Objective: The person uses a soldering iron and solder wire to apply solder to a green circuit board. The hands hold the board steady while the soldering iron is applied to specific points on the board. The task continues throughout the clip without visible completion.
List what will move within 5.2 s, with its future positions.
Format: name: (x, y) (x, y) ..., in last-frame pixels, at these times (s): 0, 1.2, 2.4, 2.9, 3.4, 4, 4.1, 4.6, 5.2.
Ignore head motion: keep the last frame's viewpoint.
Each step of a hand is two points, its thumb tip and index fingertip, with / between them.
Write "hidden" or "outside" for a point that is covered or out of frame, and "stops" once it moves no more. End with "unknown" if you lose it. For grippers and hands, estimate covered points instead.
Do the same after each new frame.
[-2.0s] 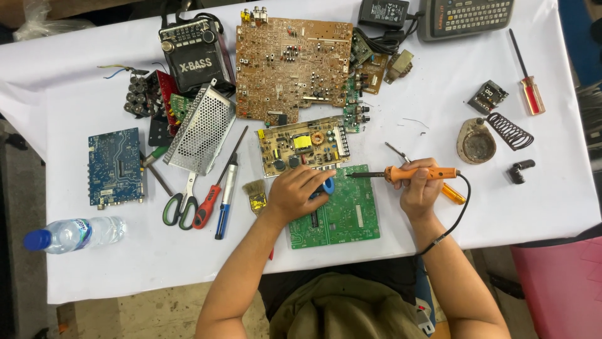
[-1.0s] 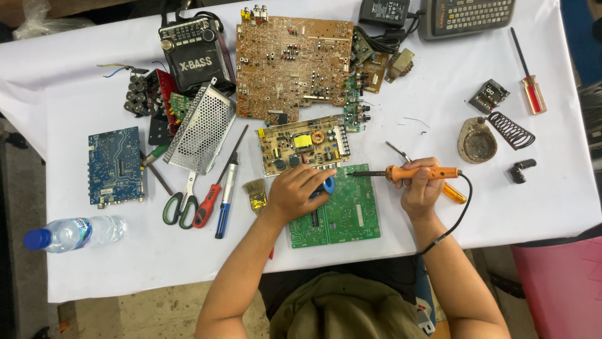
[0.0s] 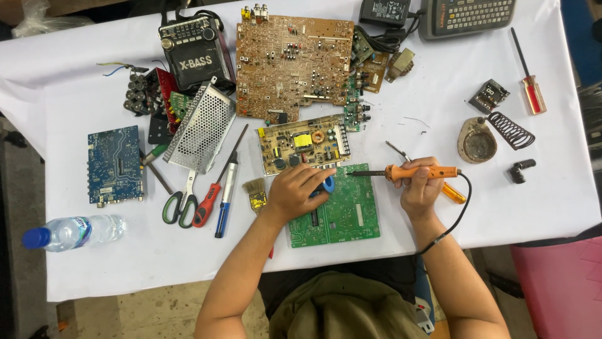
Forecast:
right hand: (430, 169)/(409, 169) (431, 169)/(409, 169) (428, 165)/(404, 164) (399, 165)/(397, 158) (418, 163)/(404, 157) (419, 163)/(403, 158) (419, 163)/(404, 158) (422, 162)/(405, 158) (427, 163)/(405, 161)

